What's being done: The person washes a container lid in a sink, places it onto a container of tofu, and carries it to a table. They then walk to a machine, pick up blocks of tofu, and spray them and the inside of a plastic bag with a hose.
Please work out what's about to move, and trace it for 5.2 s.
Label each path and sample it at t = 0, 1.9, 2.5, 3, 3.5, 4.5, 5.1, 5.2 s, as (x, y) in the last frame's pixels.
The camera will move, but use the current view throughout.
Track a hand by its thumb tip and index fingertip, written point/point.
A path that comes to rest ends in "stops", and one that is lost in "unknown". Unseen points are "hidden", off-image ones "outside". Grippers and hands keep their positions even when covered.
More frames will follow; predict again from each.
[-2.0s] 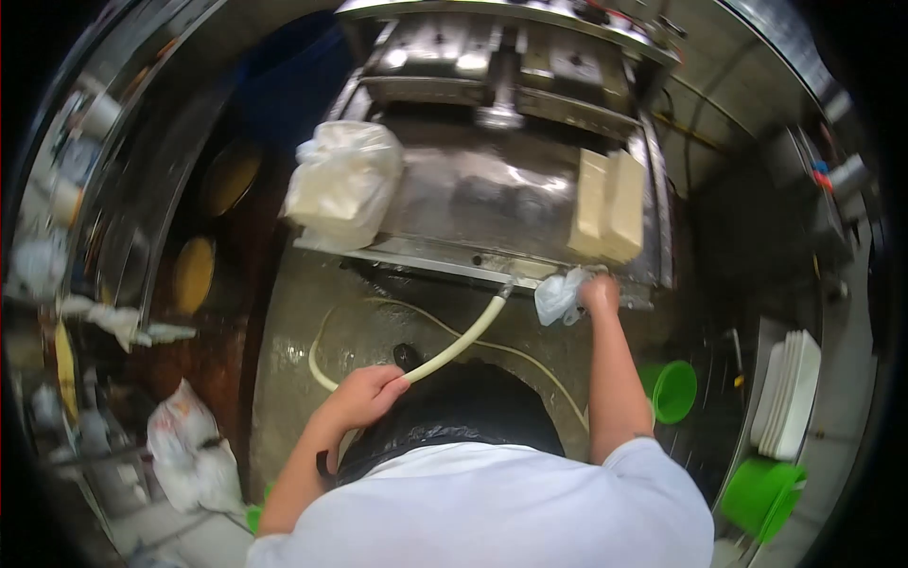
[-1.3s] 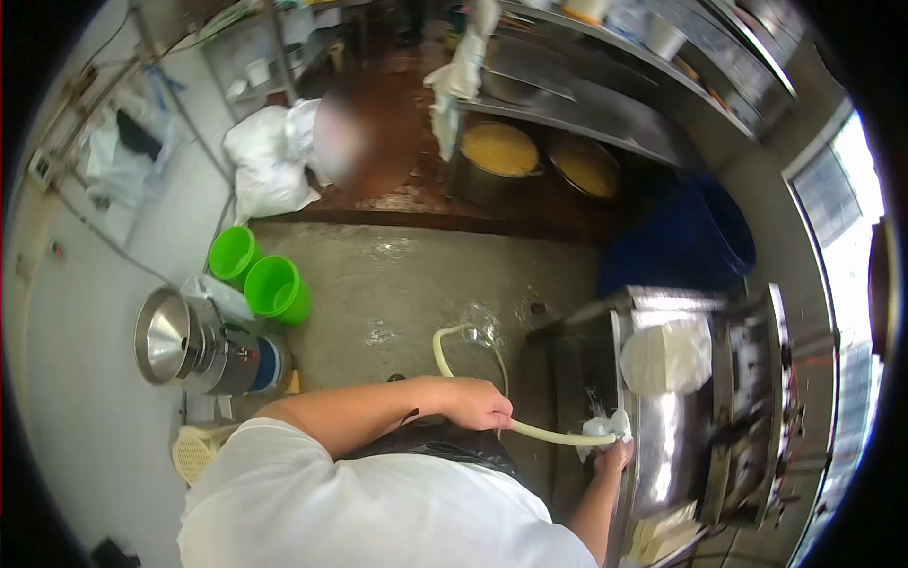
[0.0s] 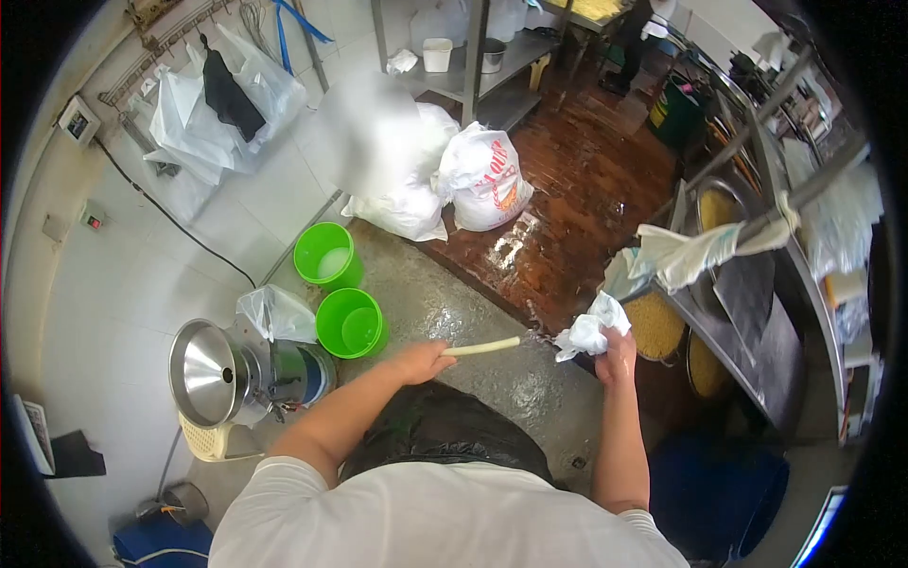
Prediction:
pale yellow water hose: (472, 348) (484, 261) (517, 314) (595, 478) outside outside outside outside
small crumpled plastic bag: (590, 328) (502, 150) hidden hidden hidden hidden hidden hidden
left hand: (453, 358)/(444, 352) (467, 260)/(460, 264) (496, 310)/(489, 301) (572, 474)/(570, 460) outside outside outside outside
right hand: (602, 324)/(605, 306) (521, 145)/(520, 143) (574, 424)/(582, 431) outside outside outside outside outside

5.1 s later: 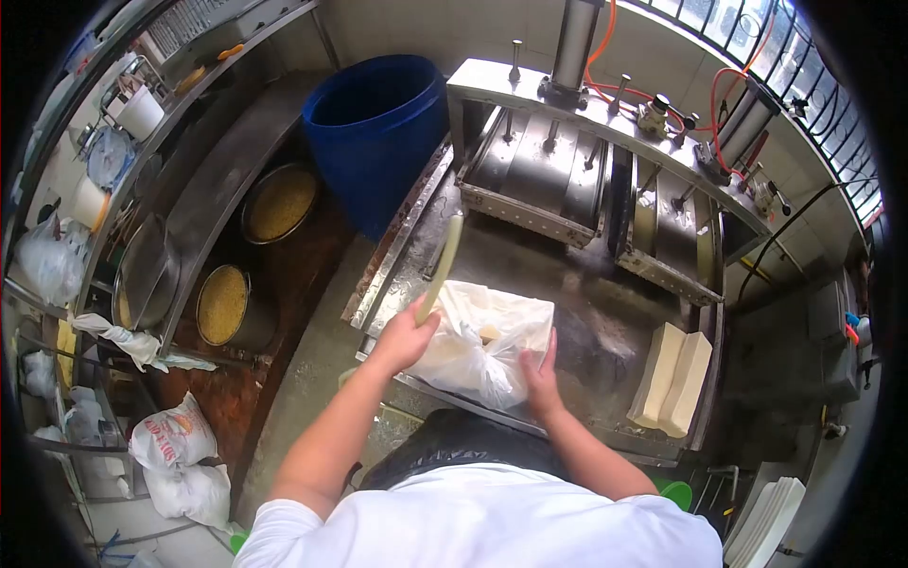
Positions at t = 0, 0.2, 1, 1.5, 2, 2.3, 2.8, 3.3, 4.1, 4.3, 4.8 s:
pale yellow water hose: (441, 274) (440, 266) (435, 340) (416, 318) (444, 341) (439, 319) (389, 293) (397, 327) (393, 329) (375, 333) (376, 333)
white plastic bag of tofu: (482, 341) (471, 331) (409, 310) (407, 306) (415, 309) (416, 308) (418, 313) (405, 316) stops
left hand: (436, 313)/(425, 292) (429, 307)/(419, 286) (403, 356)/(398, 346) (391, 348)/(390, 339) (409, 359)/(403, 351) (405, 343)/(397, 338) (361, 322)/(354, 310) (363, 350)/(360, 347) (351, 354)/(350, 351) (343, 359)/(340, 359) (346, 357)/(342, 355)
right hand: (523, 348)/(548, 326) (505, 340)/(531, 323) (419, 353)/(421, 343) (409, 354)/(415, 352) (421, 356)/(420, 352) (415, 357)/(422, 356) (413, 359)/(421, 359) (386, 387)/(371, 364) (375, 398)/(376, 381) (396, 380)/(382, 355) (353, 367)/(360, 356)

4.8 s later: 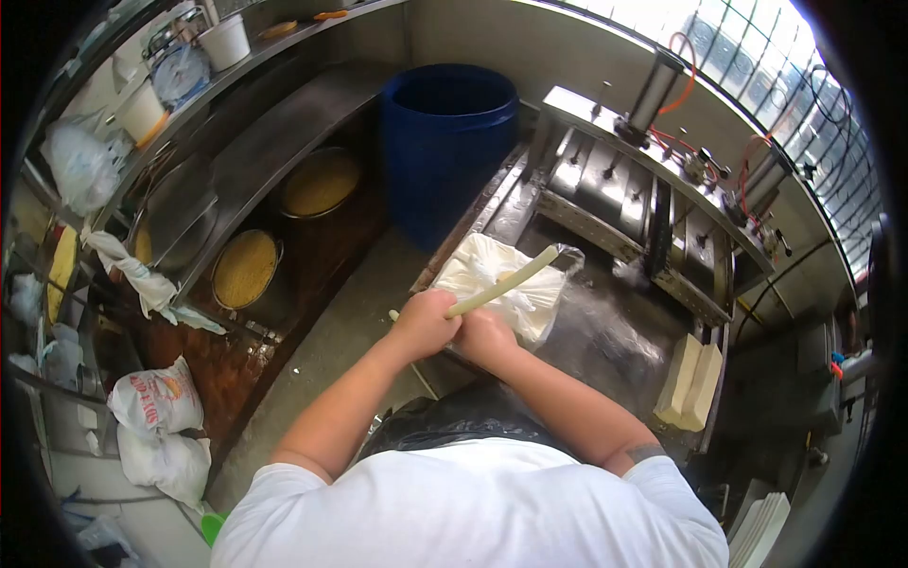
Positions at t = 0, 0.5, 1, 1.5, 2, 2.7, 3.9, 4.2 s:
pale yellow water hose: (495, 290) (450, 266) (476, 260) (459, 254) (481, 258) (445, 221) (456, 255) (489, 284)
long tofu block: hidden hidden hidden hidden hidden (503, 267) (509, 264) (515, 283)
left hand: (459, 310)/(453, 309) (436, 290)/(426, 292) (450, 281)/(445, 275) (436, 277)/(430, 281) (455, 274)/(451, 259) (431, 251)/(423, 241) (452, 285)/(436, 299) (482, 308)/(460, 318)
right hand: (453, 325)/(457, 317) (466, 241)/(459, 260) (569, 243)/(548, 244) (546, 259)/(558, 239) (496, 257)/(499, 256) (596, 308)/(601, 309) (540, 253)/(546, 249) (545, 283)/(544, 289)

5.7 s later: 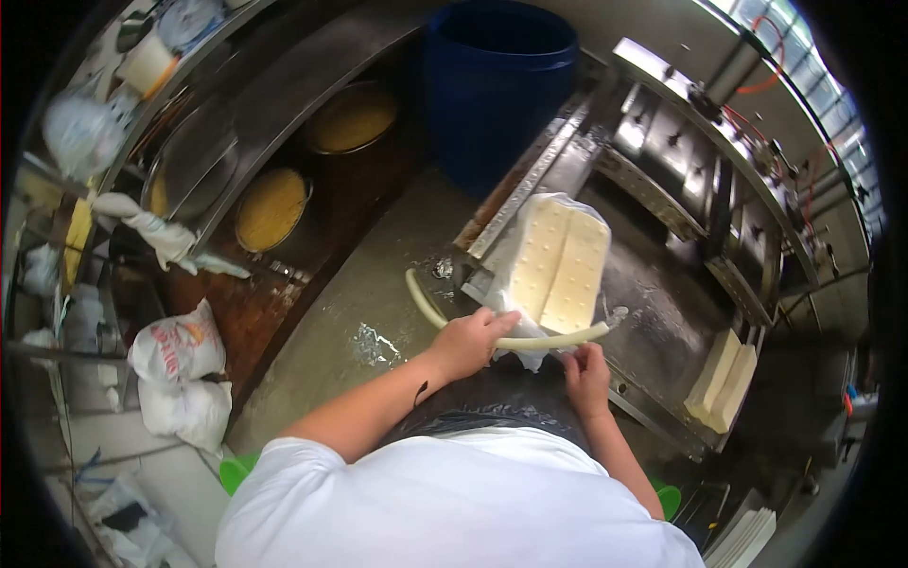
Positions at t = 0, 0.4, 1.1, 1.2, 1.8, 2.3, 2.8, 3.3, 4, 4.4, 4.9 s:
pale yellow water hose: (539, 344) (511, 346) (514, 341) (507, 336) (540, 309) (615, 360) (624, 344) (609, 380) (608, 384) (614, 386) (615, 374)
long tofu block: (577, 273) (577, 273) (576, 271) (575, 274) (593, 283) (667, 323) (645, 345) (664, 332) (669, 335) (680, 332) (698, 337)
left hand: (498, 337)/(512, 311) (469, 336)/(473, 329) (471, 350)/(458, 347) (467, 345)/(453, 342) (506, 331)/(487, 334) (581, 362)/(561, 359) (590, 352)/(571, 352) (581, 378)/(561, 377) (578, 379)/(561, 377) (583, 382)/(565, 379) (580, 375)/(562, 375)
right hand: (566, 354)/(579, 344) (571, 347)/(573, 339) (570, 285)/(583, 282) (570, 285)/(587, 280) (598, 283)/(599, 280) (634, 350)/(659, 332) (637, 297)/(660, 271) (644, 387)/(660, 377) (639, 370)/(639, 372) (641, 348)/(670, 328) (674, 347)/(694, 340)

